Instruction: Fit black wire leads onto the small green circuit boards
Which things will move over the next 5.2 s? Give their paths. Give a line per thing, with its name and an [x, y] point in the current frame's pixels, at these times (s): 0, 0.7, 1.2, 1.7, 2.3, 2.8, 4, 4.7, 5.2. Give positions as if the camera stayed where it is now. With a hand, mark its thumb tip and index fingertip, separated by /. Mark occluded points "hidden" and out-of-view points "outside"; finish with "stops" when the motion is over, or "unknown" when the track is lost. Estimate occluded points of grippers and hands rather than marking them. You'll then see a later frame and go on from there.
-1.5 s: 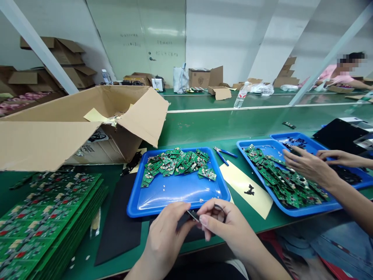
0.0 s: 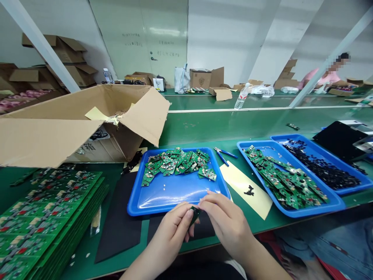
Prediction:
small green circuit board: [194, 215] [193, 216] [188, 220] [187, 220] [188, 214] [187, 211] [191, 216] [192, 208] [197, 214]
black wire lead strip: hidden [213, 215] [197, 226] [208, 227] [203, 210] [207, 227] hidden hidden hidden
left hand: [195, 210]/[198, 227] [192, 220]/[204, 203] [183, 223]/[193, 223] [182, 221]/[193, 220] [183, 215]/[194, 212] [181, 204]/[190, 206] [189, 217]/[190, 212] [189, 209]/[202, 196] [195, 209]/[204, 201]
right hand: [207, 208]/[197, 211] [274, 230]/[237, 191] [203, 231]/[196, 210] [211, 220]/[196, 219] [206, 213]/[199, 206] [198, 220]/[197, 235] [193, 215]/[193, 217] [200, 206]/[193, 207] [200, 207]/[194, 215]

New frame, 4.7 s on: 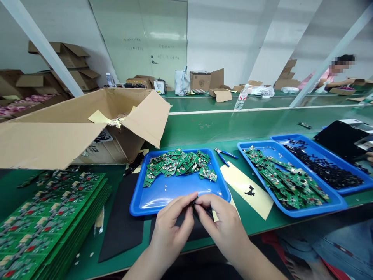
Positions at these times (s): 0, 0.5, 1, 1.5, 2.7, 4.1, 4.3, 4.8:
small green circuit board: [193, 207] [197, 213] [201, 218] [263, 175] hidden hidden hidden hidden
small green circuit board: hidden hidden hidden hidden [186, 223] [186, 232] [191, 229] [194, 227]
black wire lead strip: hidden hidden [224, 209] [280, 181] [204, 203] [223, 209] [218, 214] [210, 218]
left hand: [190, 208]/[202, 196] [195, 208]/[205, 201] [194, 206]/[197, 207] [187, 166]/[184, 160] [194, 203]/[196, 197] [195, 220]/[187, 193] [198, 218]/[192, 198] [199, 214]/[198, 201]
right hand: [201, 206]/[194, 206] [201, 206]/[195, 215] [213, 211]/[217, 203] [263, 178]/[272, 176] [207, 205]/[199, 201] [217, 209]/[214, 214] [211, 215]/[208, 219] [205, 215]/[202, 221]

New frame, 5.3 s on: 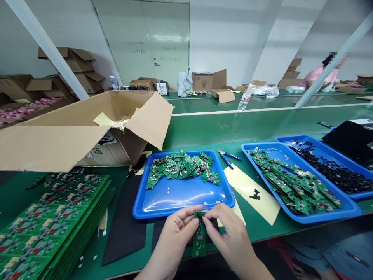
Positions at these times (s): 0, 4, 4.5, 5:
small green circuit board: [199, 234] hidden [200, 223] [202, 222]
black wire lead strip: [214, 222] [216, 239] hidden hidden
right hand: [208, 217]/[205, 224] [241, 243]/[207, 218] [209, 230]/[199, 224] [203, 222]/[203, 226]

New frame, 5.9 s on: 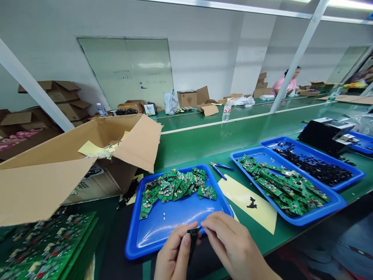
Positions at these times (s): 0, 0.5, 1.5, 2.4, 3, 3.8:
small green circuit board: [192, 243] [199, 243] [203, 255] [201, 250] [201, 245] [203, 258]
left hand: [190, 236]/[196, 223] [202, 236]/[209, 251] [199, 264]/[198, 242] [205, 262]/[204, 232] [199, 249]/[205, 231] [203, 239]/[198, 227]

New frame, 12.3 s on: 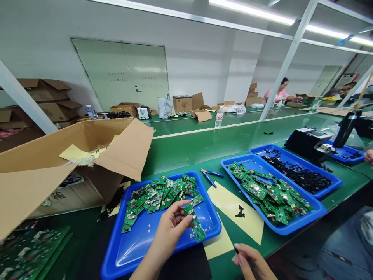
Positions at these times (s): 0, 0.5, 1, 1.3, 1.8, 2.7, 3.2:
small green circuit board: [195, 223] [197, 234] [203, 255] [200, 269] [206, 275] outside outside
black wire lead strip: hidden hidden [211, 246] [235, 250] [237, 263] [231, 272] [227, 268]
left hand: [194, 216]/[191, 205] [194, 228]/[190, 220] [210, 267]/[208, 246] [208, 252]/[204, 258] [213, 253]/[213, 256] [214, 257]/[215, 250] [214, 256]/[214, 249]

